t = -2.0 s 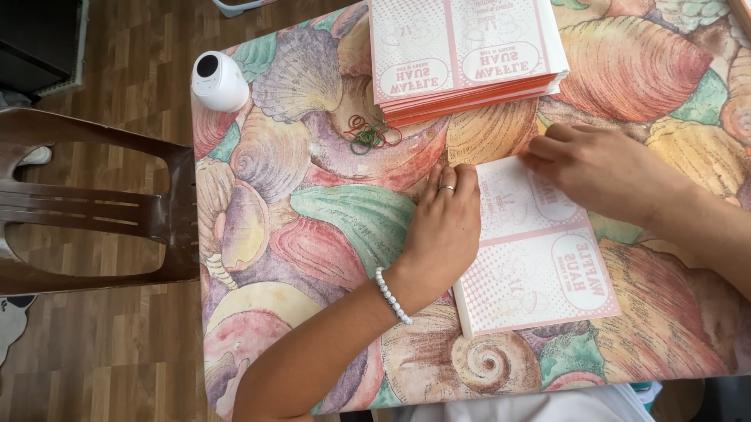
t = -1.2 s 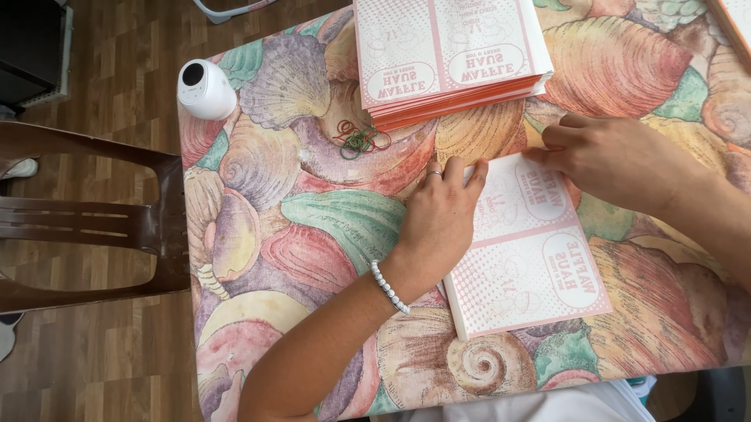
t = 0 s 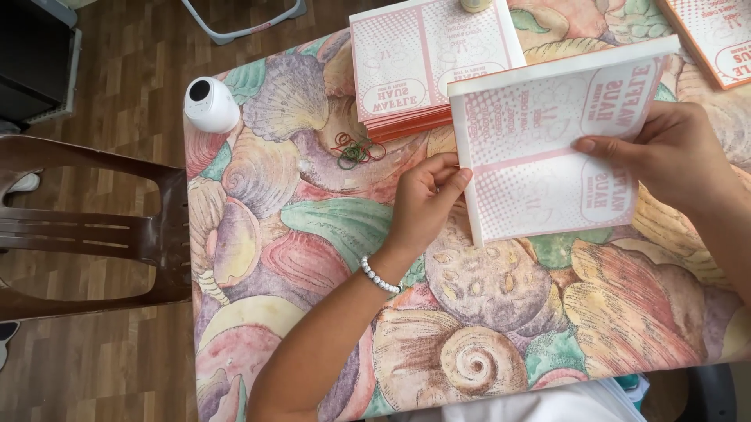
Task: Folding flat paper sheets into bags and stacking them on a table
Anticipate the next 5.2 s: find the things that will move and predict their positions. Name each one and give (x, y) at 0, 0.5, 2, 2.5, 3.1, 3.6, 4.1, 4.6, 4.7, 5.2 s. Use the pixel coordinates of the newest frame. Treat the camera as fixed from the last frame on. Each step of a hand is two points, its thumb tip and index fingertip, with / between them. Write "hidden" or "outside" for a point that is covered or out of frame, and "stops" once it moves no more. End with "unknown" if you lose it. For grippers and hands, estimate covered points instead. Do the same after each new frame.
orange-printed Waffle Haus paper sheet: (552, 155) (566, 196) (514, 173) (509, 184) (501, 184) (456, 193) (463, 194) (460, 191) (461, 197) (463, 211)
left hand: (470, 173)/(475, 161) (462, 172)/(461, 142) (455, 177)/(453, 154) (451, 176)/(450, 154) (449, 180)/(446, 166) (431, 168)/(434, 162) (438, 178)/(442, 170) (440, 173)/(444, 168) (437, 173)/(443, 169) (432, 167)/(429, 165)
right hand: (583, 148)/(583, 127) (610, 159)/(595, 155) (521, 165)/(537, 138) (510, 176)/(538, 160) (514, 187)/(539, 123) (505, 208)/(510, 187) (500, 190)/(521, 175) (497, 212)/(494, 167) (495, 237)/(504, 196) (524, 217)/(520, 180)

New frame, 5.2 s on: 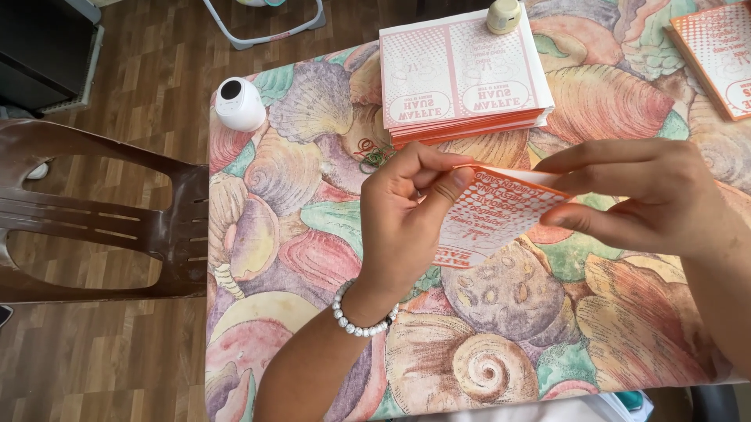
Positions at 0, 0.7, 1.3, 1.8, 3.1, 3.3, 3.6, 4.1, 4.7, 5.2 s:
orange-printed Waffle Haus paper sheet: (493, 213) (526, 196) (525, 202) (557, 220) (546, 207) (548, 198) (544, 196) (550, 197) (549, 201) (520, 203)
left hand: (468, 170)/(465, 168) (469, 175)/(467, 150) (463, 174)/(468, 160) (482, 189)/(486, 182) (470, 205)/(470, 197) (493, 228)/(498, 197) (502, 240)/(496, 193) stops
right hand: (551, 223)/(548, 188) (571, 160)/(588, 141) (575, 158)/(585, 128) (540, 139)/(542, 132) (506, 254)/(500, 246) (508, 254)/(506, 248) (534, 250)/(518, 248) (544, 252)/(526, 242) (579, 247)/(569, 238) (532, 189)/(528, 199)

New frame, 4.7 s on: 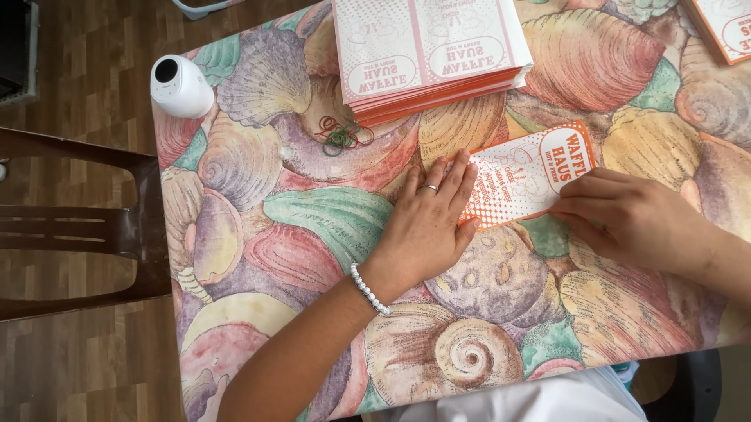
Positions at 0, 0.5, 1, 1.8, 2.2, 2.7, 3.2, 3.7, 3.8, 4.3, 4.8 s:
orange-printed Waffle Haus paper sheet: (523, 176) (491, 178) (506, 174) (488, 181) (520, 175) (668, 13) outside outside stops
left hand: (480, 222)/(473, 165) (479, 222)/(471, 165) (480, 224)/(478, 171) (477, 225)/(461, 177) (460, 172)/(451, 162) (432, 106)/(422, 111) (393, 105)/(388, 84) (387, 93)/(386, 92) (386, 91)/(384, 92) (372, 84)/(336, 58) (369, 87)/(365, 89)
right hand: (560, 220)/(549, 212) (508, 159)/(505, 170) (558, 214)/(533, 190) (492, 172)/(483, 148) (504, 157)/(503, 133) outside/(742, 19) (650, 5)/outside (410, 95)/(404, 79) (405, 89)/(403, 88) (403, 81)/(413, 77) (407, 67)/(414, 64)

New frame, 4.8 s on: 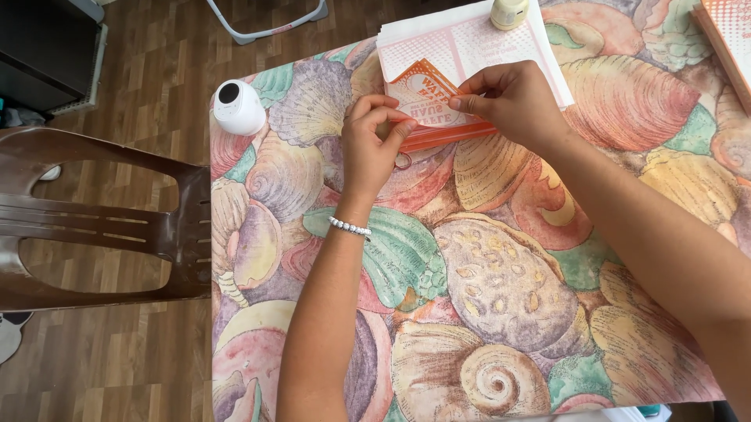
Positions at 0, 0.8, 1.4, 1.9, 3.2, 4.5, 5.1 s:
orange-printed Waffle Haus paper sheet: (467, 61) (463, 65) (440, 99) (441, 90) (495, 124) (498, 124) (493, 142)
small cream-colored bottle: (509, 12) (509, 12) (492, 28) hidden (519, 15) stops
left hand: (413, 119)/(409, 121) (385, 96)/(380, 92) (383, 106)/(387, 108) (370, 111)/(367, 127) (407, 142)/(412, 141) (415, 149)/(407, 123) (416, 163)/(419, 159)
right hand: (449, 104)/(455, 101) (445, 107)/(445, 108) (452, 85)/(449, 62) outside (559, 129)/(566, 98) (555, 123)/(643, 42) (478, 102)/(511, 120)

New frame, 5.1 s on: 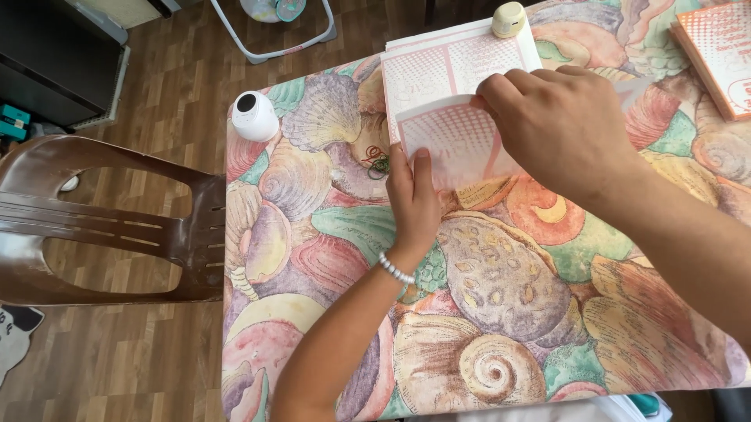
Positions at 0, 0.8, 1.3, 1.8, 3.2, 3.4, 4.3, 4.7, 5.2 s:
orange-printed Waffle Haus paper sheet: (493, 138) (525, 236) (527, 235) (524, 237) (525, 241) stops
left hand: (422, 154)/(425, 151) (444, 191)/(446, 181) (444, 190)/(446, 187) (438, 194)/(445, 192) (443, 197)/(449, 201) (425, 201)/(432, 201) (465, 213)/(479, 187) (469, 213)/(481, 189) (470, 211)/(501, 184)
right hand: (477, 97)/(506, 113) (495, 181)/(486, 176) (493, 180)/(491, 172) (505, 186)/(494, 187) (500, 197)/(480, 195) (500, 196)/(480, 193) (561, 186)/(554, 191) (593, 184)/(578, 184) (603, 179)/(556, 176)

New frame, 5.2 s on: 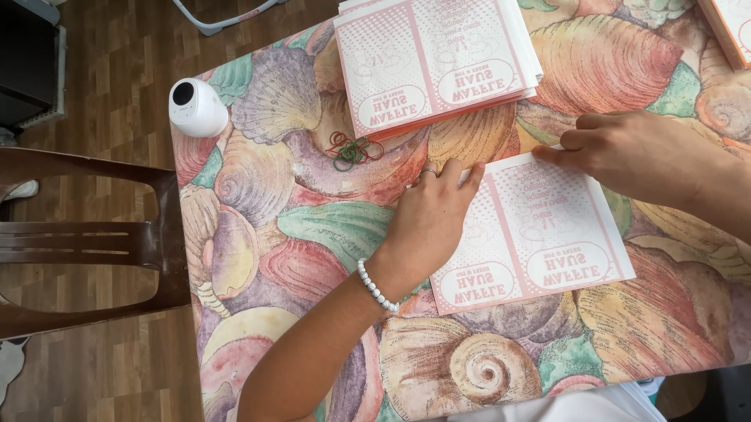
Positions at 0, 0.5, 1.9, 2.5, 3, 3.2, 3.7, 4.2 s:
orange-printed Waffle Haus paper sheet: (512, 230) (512, 229) (508, 231) (514, 137) (460, 206) (480, 217) (497, 239) (496, 237)
left hand: (446, 199)/(479, 166) (453, 191)/(487, 164) (518, 191)/(513, 173) (450, 171)/(443, 143) (456, 188)/(454, 166) (472, 244)/(471, 206) (424, 237)/(403, 204) (424, 238)/(403, 189)
right hand: (593, 149)/(540, 149) (597, 155)/(564, 147) (610, 111)/(600, 102) (716, 15)/outside (412, 127)/(407, 136) (415, 140)/(422, 139) (410, 174)/(406, 167) (407, 178)/(401, 172)

